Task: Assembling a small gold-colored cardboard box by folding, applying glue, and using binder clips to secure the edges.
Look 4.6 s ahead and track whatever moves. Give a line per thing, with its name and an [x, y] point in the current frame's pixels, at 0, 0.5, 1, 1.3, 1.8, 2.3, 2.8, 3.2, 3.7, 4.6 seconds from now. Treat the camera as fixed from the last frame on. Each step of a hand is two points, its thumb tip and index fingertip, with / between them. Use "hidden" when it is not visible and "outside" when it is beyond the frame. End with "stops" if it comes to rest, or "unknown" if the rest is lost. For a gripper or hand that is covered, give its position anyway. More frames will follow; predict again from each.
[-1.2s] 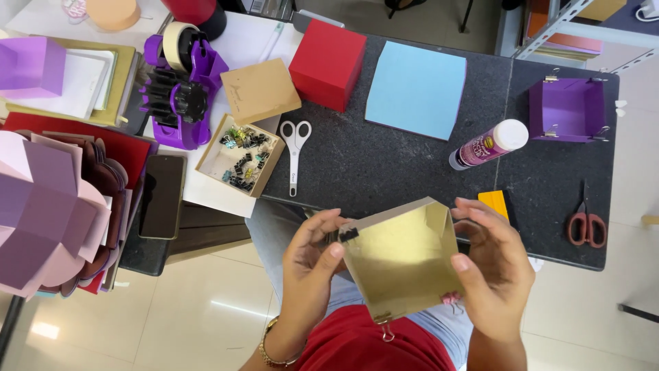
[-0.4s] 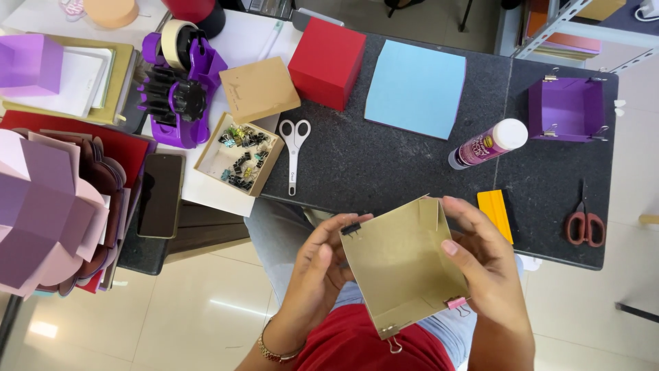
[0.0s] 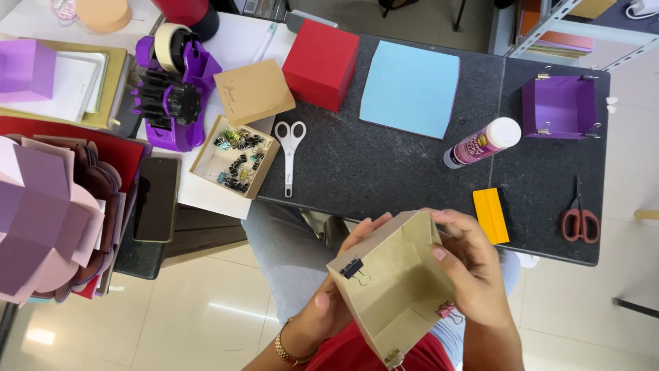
gold cardboard box with binder clips: [393, 282] [381, 289] [367, 289] [363, 281] [381, 276] [407, 300] [409, 304] [396, 302] [397, 301] [401, 297]
purple and white glue bottle: [482, 143] [482, 143] [486, 135] [487, 138] [547, 223] [514, 329] [492, 328] [490, 331] [484, 323] [465, 331]
left hand: [323, 298]/[369, 222] [342, 278]/[382, 224] [333, 281]/[366, 216] [342, 271]/[369, 210] [368, 270]/[382, 208] [385, 332]/[408, 229] [392, 332]/[416, 236] [386, 308]/[395, 230] [377, 325]/[399, 230] [392, 310]/[406, 238]
right hand: [435, 249]/[434, 219] [460, 203]/[479, 182] [463, 137]/[492, 130] [466, 138]/[506, 127] [502, 219]/[552, 198] [489, 312]/[491, 286] [428, 311]/[484, 286] [429, 313]/[488, 294] [430, 310]/[493, 289] [432, 328]/[467, 302]

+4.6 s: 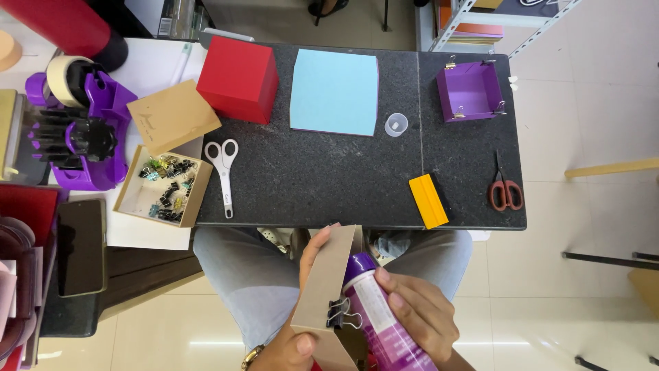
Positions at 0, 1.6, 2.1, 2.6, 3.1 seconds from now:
gold cardboard box with binder clips: [329, 303] hidden [333, 305] [330, 305] [292, 284]
purple and white glue bottle: [386, 325] [391, 326] [398, 320] [395, 323] [493, 193]
right hand: [368, 326]/[394, 294] [373, 323]/[395, 294] [371, 315]/[413, 292] [376, 319]/[411, 298] [485, 197]/[489, 174]

